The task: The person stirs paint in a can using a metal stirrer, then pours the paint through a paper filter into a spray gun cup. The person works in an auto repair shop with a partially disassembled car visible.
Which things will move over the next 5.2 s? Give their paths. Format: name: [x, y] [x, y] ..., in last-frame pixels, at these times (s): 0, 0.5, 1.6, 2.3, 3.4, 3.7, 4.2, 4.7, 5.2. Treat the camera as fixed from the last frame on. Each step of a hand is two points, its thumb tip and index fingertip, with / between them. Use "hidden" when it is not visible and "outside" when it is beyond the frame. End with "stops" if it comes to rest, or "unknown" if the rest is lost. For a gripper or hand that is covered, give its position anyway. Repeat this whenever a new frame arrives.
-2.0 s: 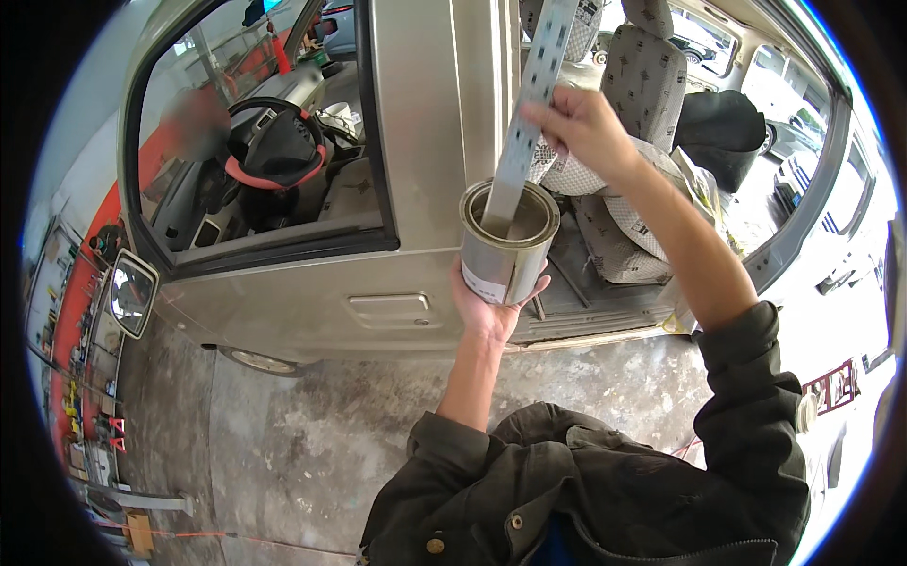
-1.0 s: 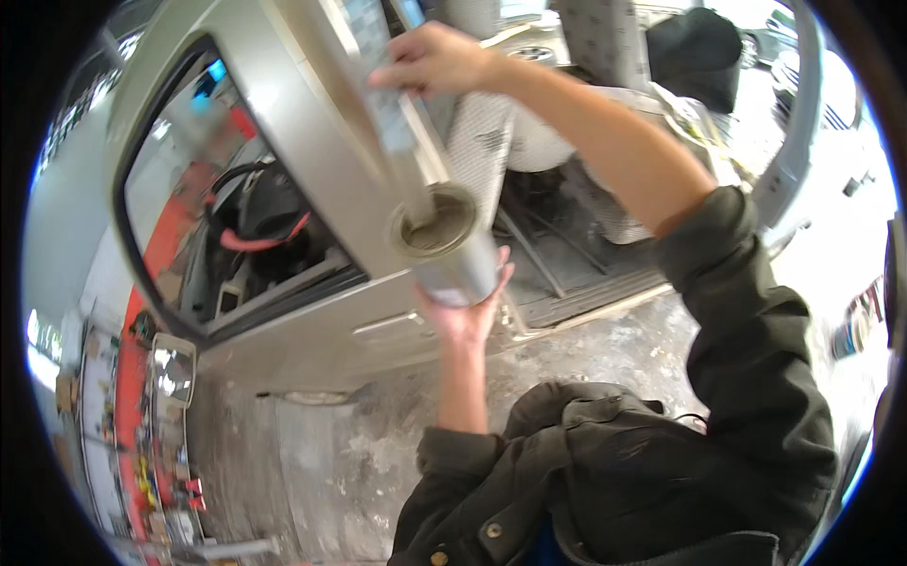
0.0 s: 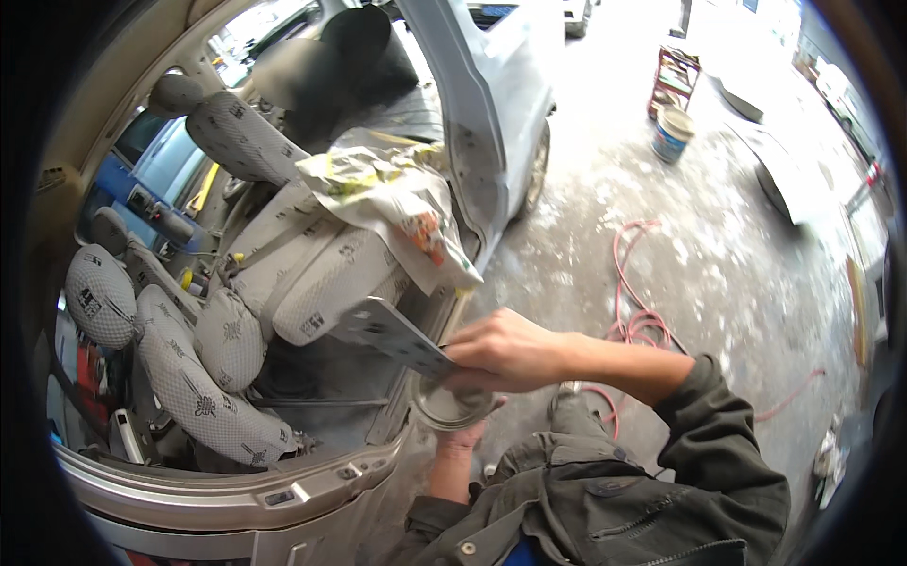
open metal paint can: [453, 400] [596, 222] [637, 47] [596, 13] outside outside [408, 1] [367, 12] [329, 36]
slotted metal stirrer: [397, 340] [634, 148] [648, 14] outside outside outside outside outside [311, 20]
left hand: [434, 386]/[455, 361] [562, 214]/[586, 202] [622, 41]/[637, 42] [582, 11]/[592, 9] outside outside outside/[402, 2] [366, 11]/[361, 15] [328, 35]/[324, 39]
right hand: [453, 390]/[459, 370] [626, 171]/[626, 162] [639, 20]/[639, 17] outside outside outside outside outside [319, 17]/[317, 20]

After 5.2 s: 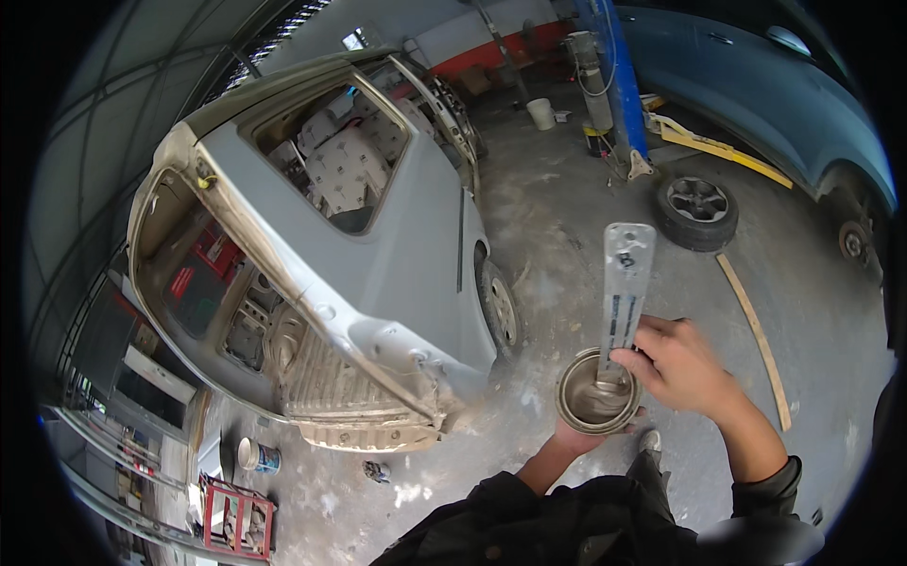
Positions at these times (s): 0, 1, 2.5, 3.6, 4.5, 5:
open metal paint can: [597, 395] [547, 168] [476, 120] [479, 208] [474, 218] [472, 220]
slotted metal stirrer: [622, 301] [532, 97] [464, 89] [460, 181] [449, 187] [442, 191]
left hand: [599, 392]/[627, 383] [536, 162]/[552, 163] [468, 131]/[471, 125] [482, 215]/[475, 212] [478, 224]/[471, 219] [477, 225]/[469, 218]
right hand: [617, 360]/[636, 353] [533, 110]/[537, 111] [468, 96]/[468, 96] [468, 186]/[469, 189] [446, 182]/[446, 185] [441, 190]/[442, 192]

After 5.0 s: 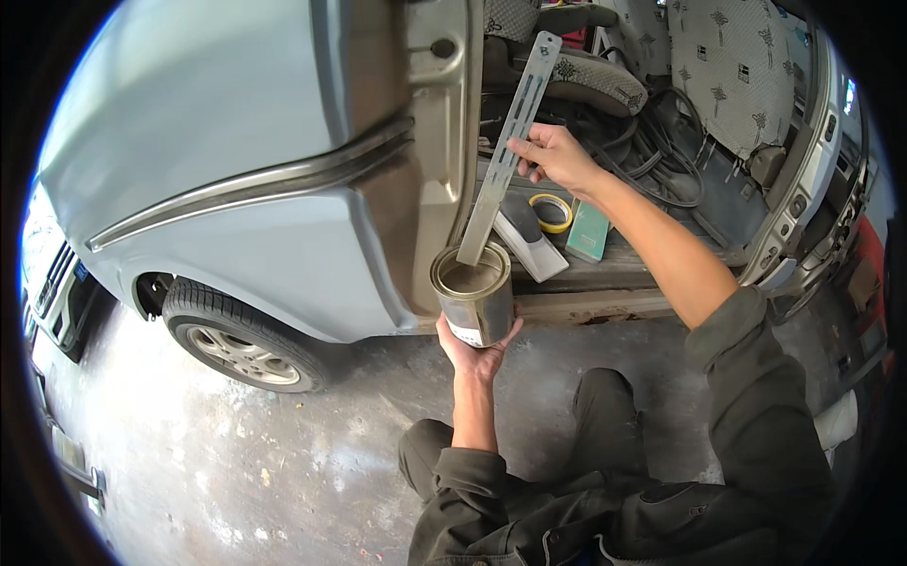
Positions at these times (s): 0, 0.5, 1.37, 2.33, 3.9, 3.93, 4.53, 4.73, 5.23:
open metal paint can: [473, 293] [471, 291] [550, 242] hidden hidden hidden hidden [43, 248] [71, 176]
slotted metal stirrer: [509, 149] [495, 134] [638, 6] hidden hidden hidden hidden hidden hidden
left hand: [448, 307]/[486, 284] [449, 306]/[486, 283] [499, 250]/[553, 223] unknown
right hand: [505, 141]/[509, 154] [491, 134]/[492, 145] outside/[630, 17] unknown

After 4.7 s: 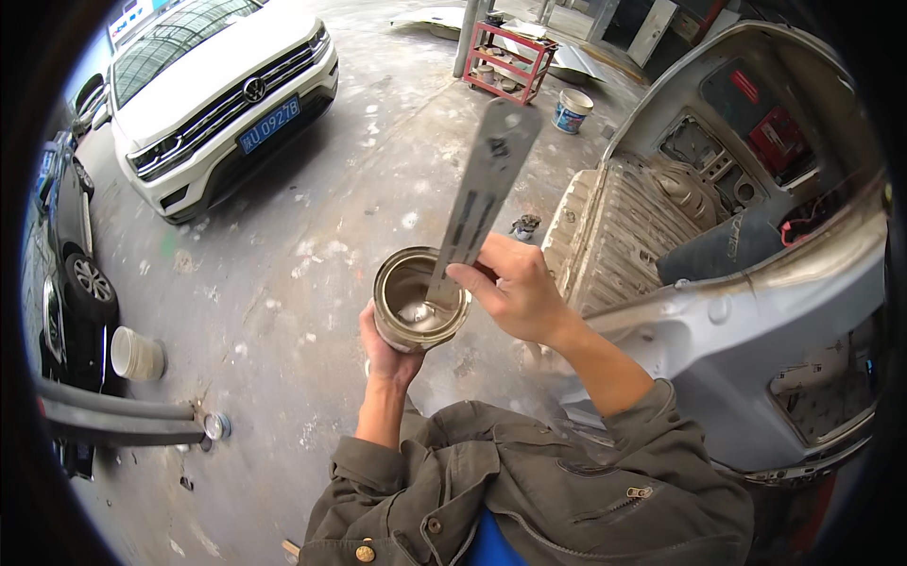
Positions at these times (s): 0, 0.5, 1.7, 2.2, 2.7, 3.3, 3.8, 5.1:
open metal paint can: [419, 300] [470, 132] [563, 101] [554, 103] [553, 107] [556, 110] [507, 101] [540, 50]
slotted metal stirrer: [479, 201] [563, 55] [596, 12] [591, 27] [604, 60] [606, 67] [515, 70] [540, 30]
labelled paint tin with mixing lid: [524, 229] [524, 229] [524, 229] [524, 229] [524, 229] [524, 229] [524, 229] [555, 151]
left hand: [363, 299]/[407, 279] [433, 118]/[470, 126] [558, 84]/[575, 105] [555, 90]/[568, 106] [548, 95]/[561, 102] [553, 101]/[564, 108] [516, 105]/[524, 114] [542, 48]/[549, 54]
right hand: [453, 270]/[457, 261] [582, 44]/[577, 55] outside/[603, 7] [593, 23]/[596, 29] [591, 59]/[590, 64] [594, 67]/[594, 69] [531, 186]/[530, 192] [549, 163]/[549, 171]

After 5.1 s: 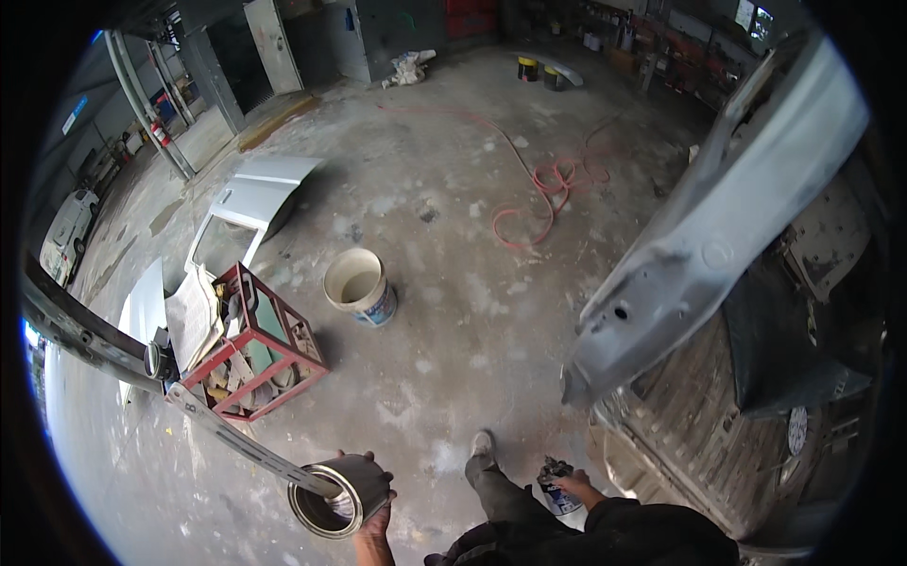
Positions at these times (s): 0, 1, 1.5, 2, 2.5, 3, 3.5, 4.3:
open metal paint can: [339, 495] [360, 142] [403, 77] [436, 60] [442, 32] [445, 23] [450, 13] [477, 6]
slotted metal stirrer: [248, 446] [331, 111] [380, 57] [426, 43] [428, 20] [432, 14] [440, 3] outside
labelled paint tin with mixing lid: [560, 488] [547, 288] [534, 158] [531, 134] [524, 103] [511, 62] [513, 39] [514, 14]
left hand: [329, 484]/[337, 452] [357, 138]/[369, 134] [397, 74]/[410, 74] [425, 57]/[436, 60] [441, 29]/[447, 32] [445, 21]/[448, 24] [450, 12]/[453, 15] [478, 5]/[481, 9]
right hand: [552, 482]/[562, 483] [537, 292]/[545, 299] [538, 167]/[541, 170] [531, 141]/[533, 140] [521, 108]/[523, 111] [513, 66]/[514, 67] [498, 62]/[499, 63] [516, 14]/[520, 14]

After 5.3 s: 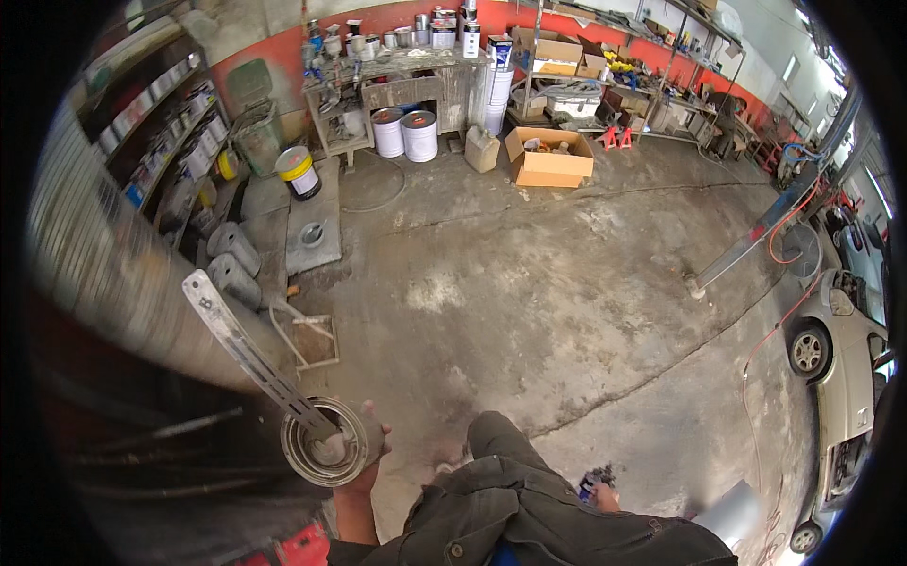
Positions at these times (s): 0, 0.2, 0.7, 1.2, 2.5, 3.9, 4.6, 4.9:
open metal paint can: [330, 440] [325, 317] [345, 153] [354, 89] [381, 40] [360, 19] [350, 29] [347, 32]
slotted metal stirrer: [252, 361] [264, 252] [308, 122] [329, 67] [373, 27] [363, 7] [360, 1] [368, 6]
labelled paint tin with mixing lid: [595, 484] [589, 440] [501, 171] [449, 72] [390, 11] stops
left hand: [323, 439]/[335, 400] [318, 314]/[333, 287] [341, 148]/[352, 144] [349, 83]/[360, 85] [368, 48]/[378, 46] [350, 16]/[354, 24] [341, 23]/[336, 34] [338, 27]/[335, 38]
right hand: [594, 484]/[595, 489] [577, 438]/[577, 442] [512, 185]/[512, 188] [459, 84]/[462, 84] [381, 39]/[380, 28] [374, 17]/[375, 10] [359, 2]/[360, 2] outside

